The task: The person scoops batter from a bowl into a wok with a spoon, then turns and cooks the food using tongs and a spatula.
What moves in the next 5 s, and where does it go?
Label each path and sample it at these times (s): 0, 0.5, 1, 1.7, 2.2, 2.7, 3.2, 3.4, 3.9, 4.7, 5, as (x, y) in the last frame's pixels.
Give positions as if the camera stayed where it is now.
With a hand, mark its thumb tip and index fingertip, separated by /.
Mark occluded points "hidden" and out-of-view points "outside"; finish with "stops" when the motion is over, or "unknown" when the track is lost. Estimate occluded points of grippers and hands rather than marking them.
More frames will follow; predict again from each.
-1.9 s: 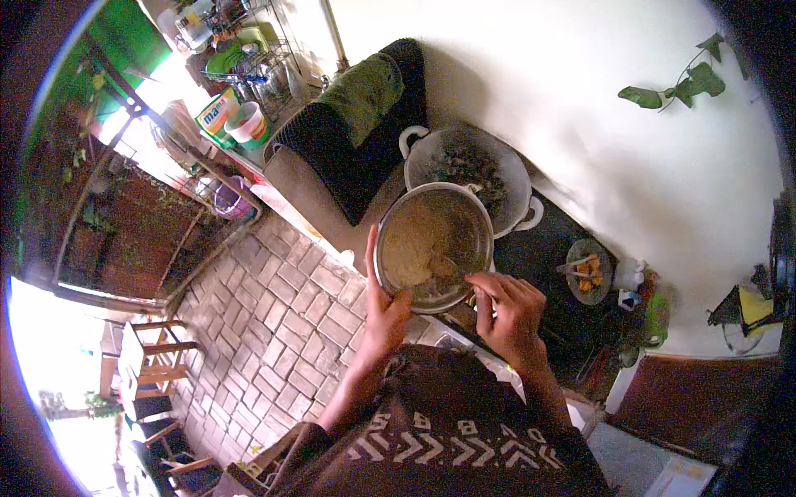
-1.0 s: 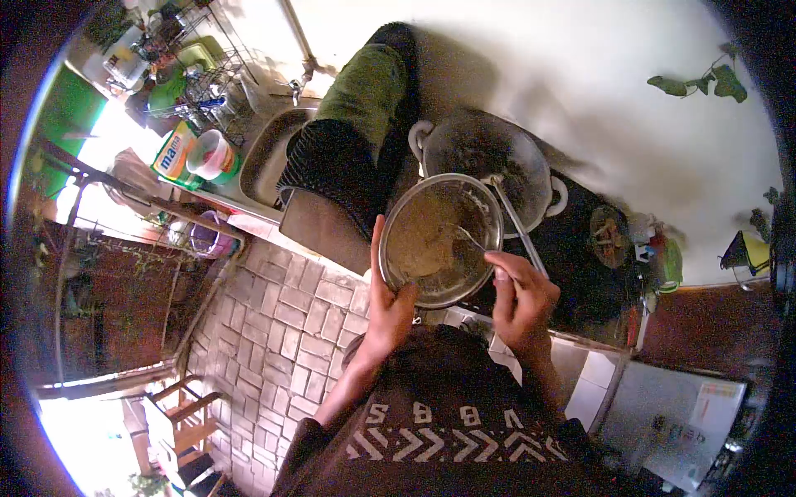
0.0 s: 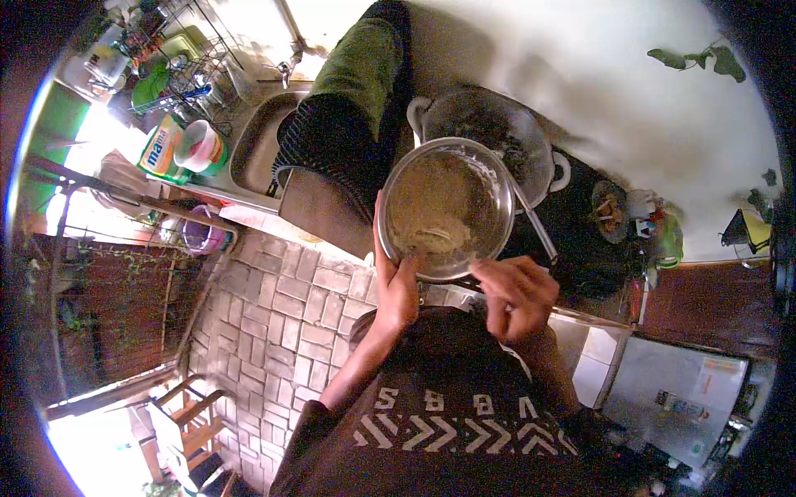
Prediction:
steel bowl of batter: (446, 209) (445, 204) (437, 207) (408, 234) (409, 232) (421, 248) (456, 303) (483, 324) (569, 361) (625, 302) (638, 301)
metal spoon: (463, 255) (475, 249) (496, 236) (515, 179) (530, 174) (475, 260) (489, 300) (489, 300) (489, 300) hidden hidden
left hand: (419, 257)/(384, 209) (401, 232)/(384, 213) (395, 237)/(374, 212) (375, 261)/(359, 246) (380, 262)/(358, 243) (386, 265)/(375, 252) (437, 299)/(425, 278) (477, 316)/(468, 293) (595, 352)/(591, 334) (574, 324)/(565, 311) (555, 306)/(547, 296)
right hand: (495, 278)/(485, 266) (504, 278)/(494, 271) (530, 234)/(515, 236) (531, 188)/(528, 180) (544, 182)/(540, 176) (498, 264)/(493, 260) (497, 293)/(496, 278) (511, 322)/(496, 321) (600, 364)/(592, 359) (624, 316)/(626, 315) (651, 323)/(656, 322)

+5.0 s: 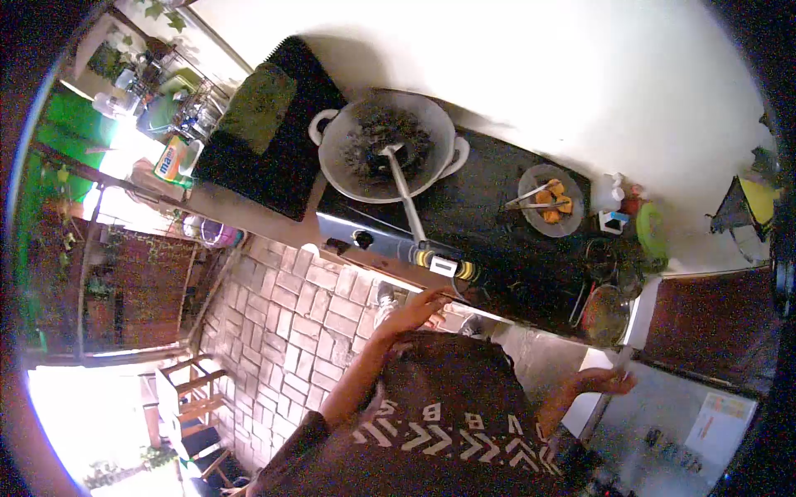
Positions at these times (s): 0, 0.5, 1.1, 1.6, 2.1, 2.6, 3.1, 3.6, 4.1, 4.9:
long metal spatula: (404, 190) (399, 176) (387, 192) (388, 162) (396, 183) (389, 173) (379, 179) (409, 173) (406, 172) (418, 171)
left hand: (446, 301)/(452, 292) (365, 265)/(377, 259) (330, 257)/(345, 249) (330, 261)/(345, 254) (333, 255)/(346, 249) (329, 260)/(343, 256) (329, 257)/(345, 251) (333, 259)/(347, 249) (324, 257)/(340, 254) (331, 257)/(346, 251)
right hand: (617, 342)/(626, 342) (407, 218)/(412, 190) (393, 233)/(393, 208) (393, 198)/(394, 174) (398, 224)/(398, 199) (391, 211)/(392, 187) (384, 217)/(385, 193) (409, 214)/(415, 196) (412, 211)/(415, 198) (409, 213)/(425, 205)

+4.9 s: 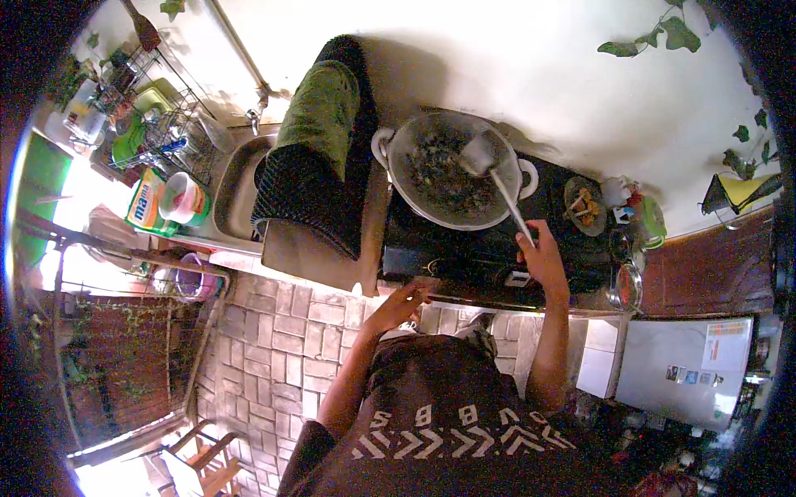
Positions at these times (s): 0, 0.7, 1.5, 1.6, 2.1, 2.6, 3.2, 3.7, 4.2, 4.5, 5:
long metal spatula: (504, 195) (490, 197) (497, 188) (507, 185) (497, 198) (521, 188) (528, 195) (540, 187) (529, 194) (508, 203) (505, 197)
left hand: (427, 294)/(434, 285) (427, 301)/(431, 290) (425, 293)/(434, 287) (427, 291)/(435, 285) (431, 292)/(439, 284) (466, 306)/(468, 301) (466, 305)/(465, 303) (482, 292)/(482, 294) (523, 268)/(523, 269) (519, 286)/(519, 281) (508, 288)/(508, 284)
right hand: (517, 237)/(525, 228) (508, 234)/(511, 220) (511, 231)/(517, 215) (514, 229)/(519, 214) (518, 229)/(521, 212) (541, 231)/(544, 213) (554, 234)/(552, 215) (565, 230)/(568, 211) (547, 235)/(550, 220) (530, 252)/(536, 247) (529, 248)/(533, 236)

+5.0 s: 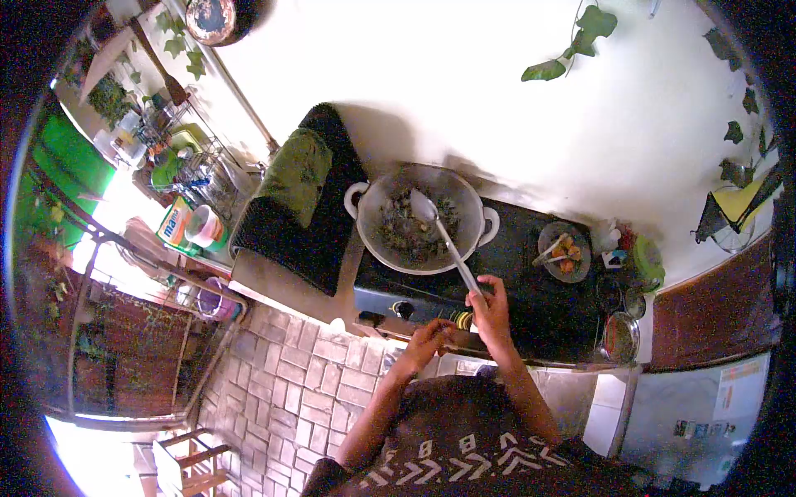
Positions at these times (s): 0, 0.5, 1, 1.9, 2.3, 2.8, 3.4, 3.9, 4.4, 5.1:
long metal spatula: (448, 242) (466, 223) (444, 244) (429, 248) (441, 229) (433, 250) (463, 232) (424, 228) (428, 234) (439, 258)
left hand: (450, 330)/(454, 326) (410, 331)/(409, 344) (401, 321)/(389, 336) (367, 330)/(363, 343) (364, 325)/(355, 343) (382, 325)/(382, 337) (388, 329)/(392, 333) (372, 331)/(368, 344) (381, 320)/(371, 334) (375, 316)/(375, 334)
right hand: (471, 291)/(478, 279) (484, 275)/(489, 264) (455, 295)/(459, 288) (446, 284)/(448, 274) (454, 273)/(457, 260) (450, 281)/(455, 269) (466, 275)/(473, 260) (439, 273)/(442, 260) (432, 292)/(442, 279) (457, 309)/(465, 297)

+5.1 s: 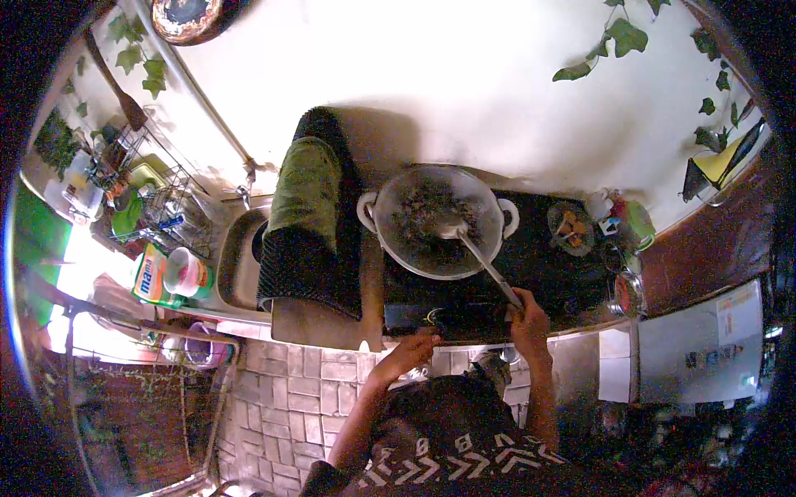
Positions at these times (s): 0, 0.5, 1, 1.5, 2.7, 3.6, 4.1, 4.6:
long metal spatula: (481, 258) (508, 266) (516, 268) (525, 252) (528, 264) (515, 252) stops
left hand: (431, 332)/(432, 350) (434, 336)/(427, 352) (455, 335)/(448, 349) (490, 331)/(484, 349) (533, 322)/(531, 321) (540, 297)/(541, 298) (544, 298)/(545, 296) (530, 300)/(531, 300)
right hand: (511, 305)/(514, 291) (537, 309)/(540, 296) (551, 306)/(554, 292) (562, 285)/(564, 271) (556, 284)/(554, 274) (544, 300)/(544, 293) (545, 301)/(549, 298) (536, 305)/(535, 299)

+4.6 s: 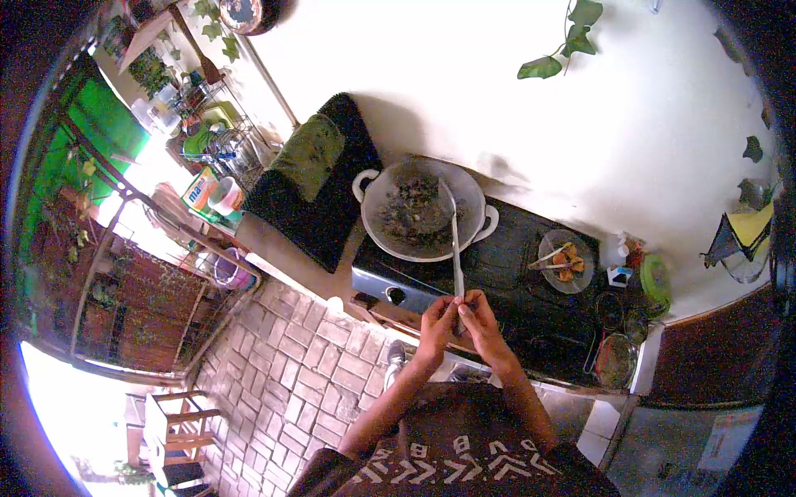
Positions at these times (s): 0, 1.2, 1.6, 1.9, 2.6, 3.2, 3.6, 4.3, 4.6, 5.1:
long metal spatula: (455, 246) (426, 215) (453, 214) (443, 223) (448, 229) (444, 218) (458, 231) (475, 259) (481, 262) (486, 269)
left hand: (455, 298)/(463, 302) (421, 301)/(434, 304) (421, 305)/(430, 319) (416, 315)/(419, 328) (417, 304)/(411, 325) (426, 307)/(417, 329) (432, 304)/(428, 326) (463, 331)/(453, 353) (464, 342)/(454, 365) (478, 354)/(468, 375)
right hand: (459, 306)/(464, 301) (428, 276)/(443, 268) (453, 268)/(463, 264) (450, 265)/(460, 259) (456, 263)/(462, 253) (460, 263)/(463, 248) (487, 280)/(490, 263) (507, 295)/(509, 281) (513, 298)/(517, 286) (520, 312)/(526, 302)

